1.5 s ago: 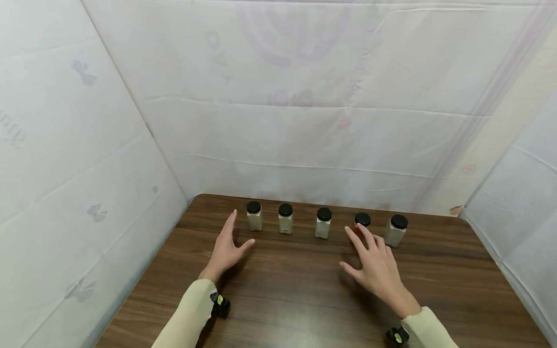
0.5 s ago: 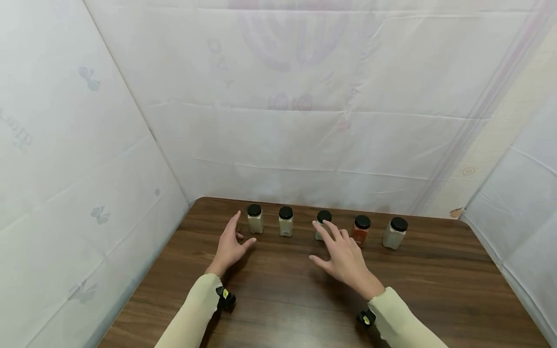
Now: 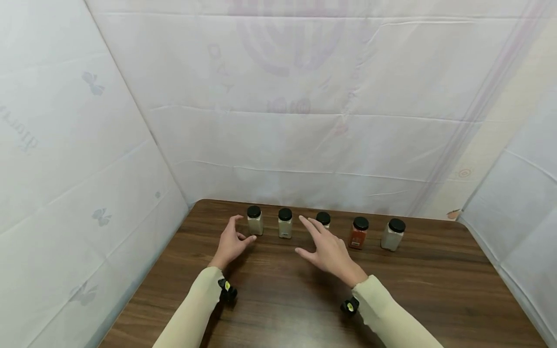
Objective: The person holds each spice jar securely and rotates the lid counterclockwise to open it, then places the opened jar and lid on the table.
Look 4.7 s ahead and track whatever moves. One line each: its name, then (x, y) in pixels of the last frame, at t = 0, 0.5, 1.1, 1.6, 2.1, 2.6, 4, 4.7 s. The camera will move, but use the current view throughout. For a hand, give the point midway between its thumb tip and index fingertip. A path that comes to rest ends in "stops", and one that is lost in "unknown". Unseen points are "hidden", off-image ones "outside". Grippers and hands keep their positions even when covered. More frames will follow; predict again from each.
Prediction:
right hand: (290, 233) (276, 228) (261, 219) (256, 217) (253, 216) (250, 215) (247, 212) (247, 211)

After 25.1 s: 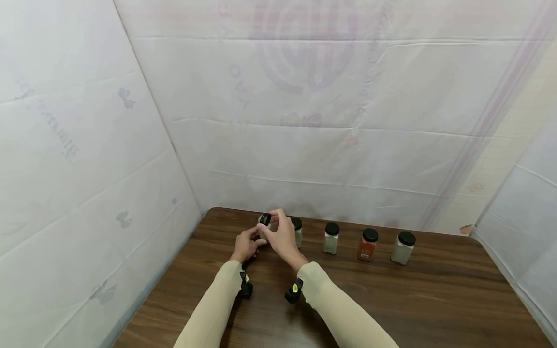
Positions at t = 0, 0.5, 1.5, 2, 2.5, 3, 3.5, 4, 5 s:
black spice jar lid with white lining: (265, 220) (265, 229) (265, 252) (265, 256) stops
left hand: (258, 233) (254, 234) (256, 234) (257, 234) (257, 234) (257, 234) (257, 234) (258, 234) (253, 223)
right hand: (256, 220) (253, 227) (253, 251) (255, 256) (255, 258) (254, 257) (254, 258) (254, 253) (260, 236)

